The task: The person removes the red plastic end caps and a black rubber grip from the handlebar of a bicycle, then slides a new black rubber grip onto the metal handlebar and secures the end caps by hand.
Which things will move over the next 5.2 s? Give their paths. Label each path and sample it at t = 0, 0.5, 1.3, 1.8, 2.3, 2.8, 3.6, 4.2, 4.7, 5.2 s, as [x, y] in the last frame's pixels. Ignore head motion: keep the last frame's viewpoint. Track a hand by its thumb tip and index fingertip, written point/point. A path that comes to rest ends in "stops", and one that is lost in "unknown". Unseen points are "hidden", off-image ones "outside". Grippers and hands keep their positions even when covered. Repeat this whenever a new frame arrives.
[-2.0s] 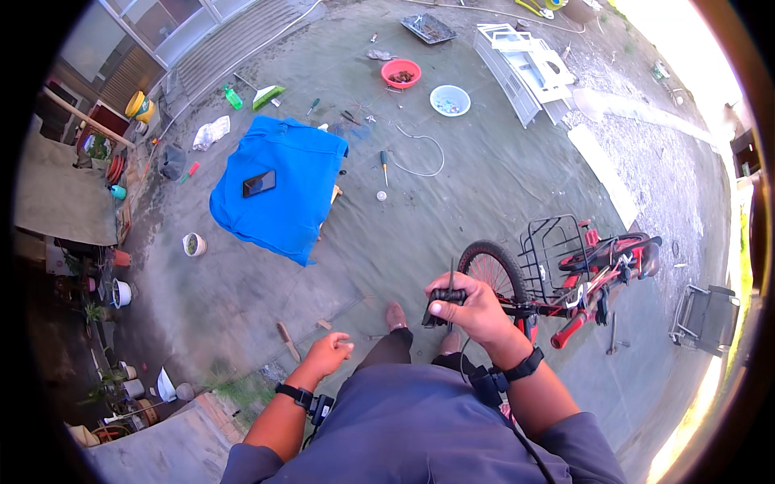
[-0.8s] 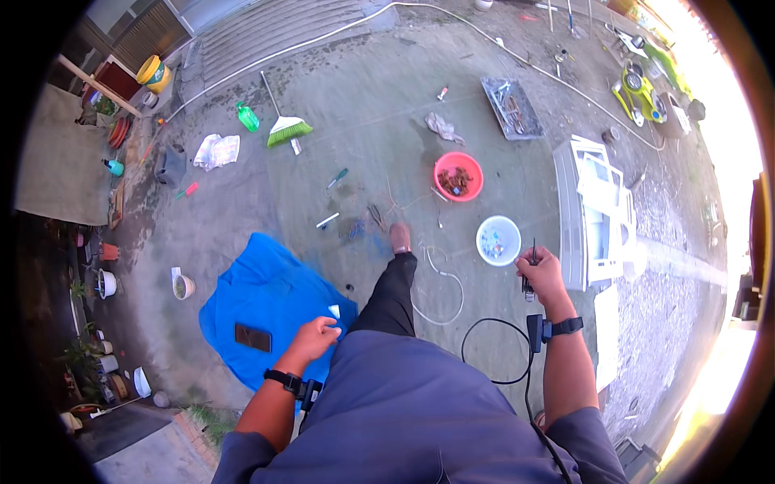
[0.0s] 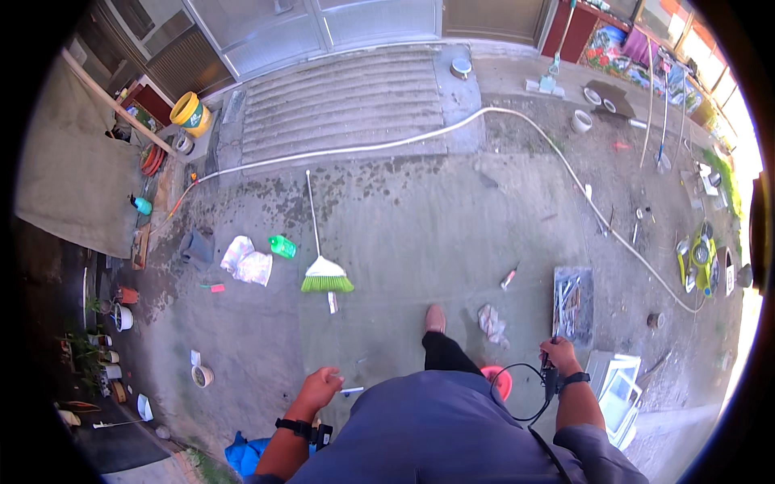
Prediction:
black bicycle part with thin metal rod: [549, 357] [502, 173] [424, 33] [392, 3] outside [304, 3] outside outside outside outside
aluminium-framed screen door: [257, 34] [257, 34] [257, 34] outside outside [176, 64] [171, 47] outside outside hidden
left hand: [340, 379]/[335, 371] [319, 215]/[314, 217] outside outside outside [248, 37]/[244, 45] [233, 42]/[235, 49] [242, 17]/[242, 24] [237, 11]/[236, 17] [218, 11]/[218, 17]
right hand: [540, 345]/[543, 348] [491, 165]/[496, 167] [417, 32]/[421, 34] [384, 4]/[387, 5] outside/[359, 0] [298, 4]/[301, 7] outside outside outside outside

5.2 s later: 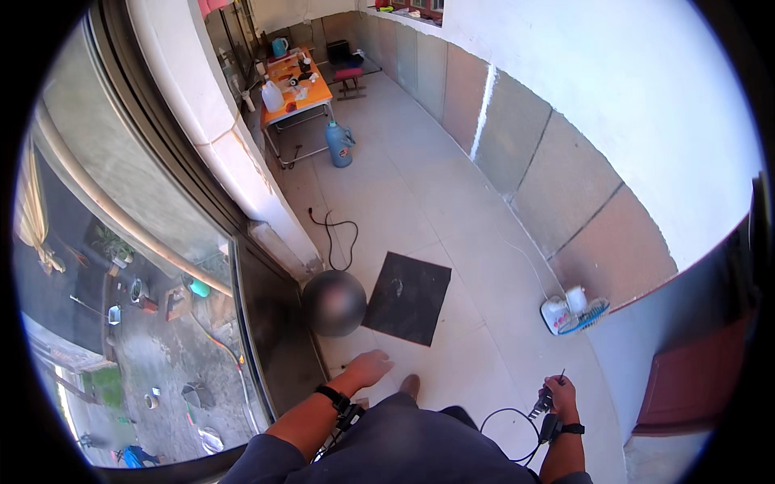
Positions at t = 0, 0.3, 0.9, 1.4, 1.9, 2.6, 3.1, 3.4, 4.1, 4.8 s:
black bicycle part with thin metal rod: [545, 398] [554, 359] [532, 208] [497, 151] [438, 105] [388, 96] [375, 93] [384, 96] [374, 98] [379, 104]
left hand: [393, 363]/[387, 361] [395, 312]/[388, 314] [404, 230]/[399, 241] [382, 160]/[377, 169] [357, 139]/[354, 150] [313, 137]/[311, 144] [298, 127]/[295, 135] [295, 127]/[292, 136] [286, 123]/[283, 132] [295, 122]/[293, 130]
right hand: [546, 380]/[549, 381] [553, 338]/[556, 341] [525, 196]/[527, 199] [487, 145]/[490, 146] [428, 103]/[430, 104] [381, 97]/[383, 97] [367, 93]/[370, 93] [377, 94]/[380, 95] [369, 95]/[372, 96] [375, 100]/[377, 101]

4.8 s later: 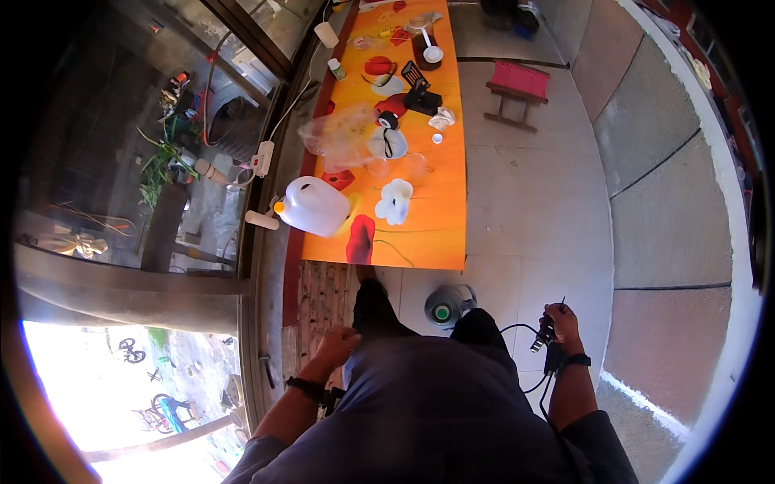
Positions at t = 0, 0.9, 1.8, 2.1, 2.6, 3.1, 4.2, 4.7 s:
black bicycle part with thin metal rod: [546, 329] [574, 346] [449, 378] [452, 368] [441, 355] [448, 367] [378, 464] outside
metal hammer with loop handle: [374, 258] [374, 258] [374, 258] [374, 258] [395, 359] [404, 362] [511, 475] outside
left hand: [358, 337]/[354, 334] [394, 405]/[390, 401] [421, 412]/[421, 413] [427, 385]/[423, 383] [421, 371]/[420, 371] [422, 370]/[423, 369] outside/[531, 480] outside
right hand: [547, 306]/[549, 309] [565, 324]/[569, 323] [444, 385]/[446, 381] [449, 377]/[451, 373] [441, 366]/[440, 360] [446, 379]/[446, 373] [382, 470]/[378, 466] outside

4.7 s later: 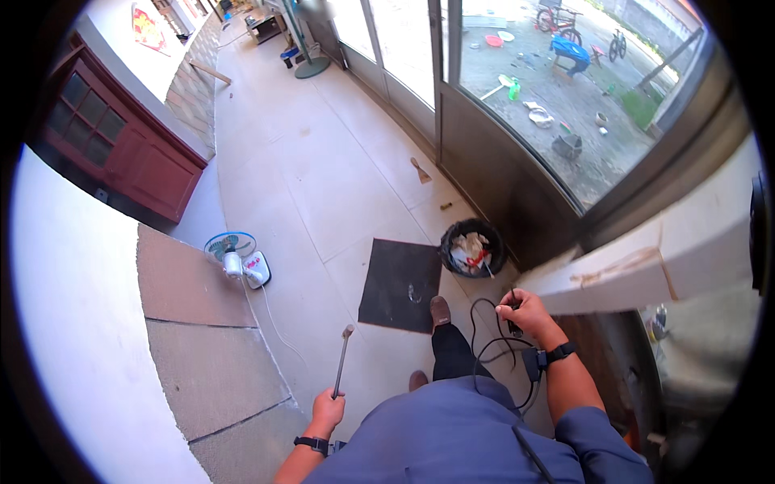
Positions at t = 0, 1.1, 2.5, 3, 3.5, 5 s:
black bicycle part with thin metal rod: [513, 315] [408, 76] outside outside [496, 16] [469, 41]
aluminium-framed screen door: [406, 58] [406, 58] outside outside [505, 13] [475, 19]
metal hammer with loop handle: [341, 361] [295, 150] [339, 56] [388, 44] [426, 32] [420, 19]
left hand: [340, 397]/[341, 395] [293, 188]/[294, 192] [326, 74]/[326, 79] [373, 60]/[372, 63] [413, 42]/[412, 45] [408, 28]/[406, 30]
right hand: [497, 306]/[502, 305] [399, 74]/[402, 75] outside outside [498, 11]/[502, 12] [478, 39]/[481, 42]

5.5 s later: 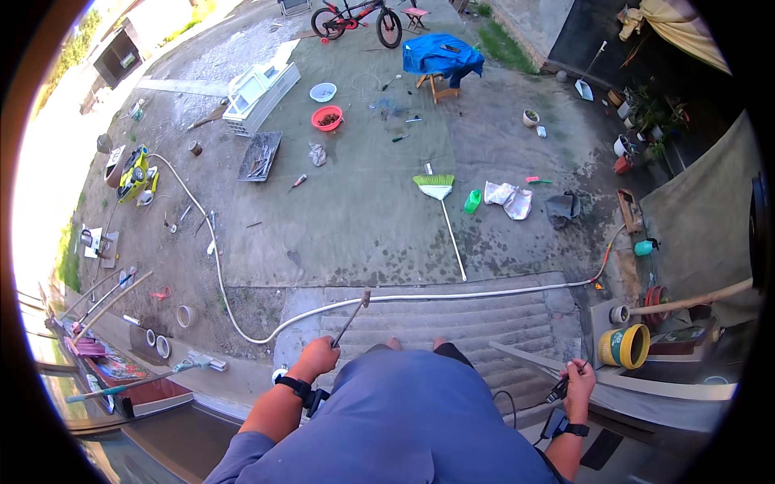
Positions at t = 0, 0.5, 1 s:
black bicycle part with thin metal rod: [561, 387] [537, 328] [505, 222]
aluminium-framed screen door: [624, 393] [610, 417] hidden
metal hammer with loop handle: [350, 321] [347, 288] [335, 237]
left hand: [336, 349]/[333, 351] [335, 315]/[332, 320] [329, 259]/[328, 264]
right hand: [569, 362]/[571, 359] [543, 305]/[544, 303] [504, 203]/[507, 202]

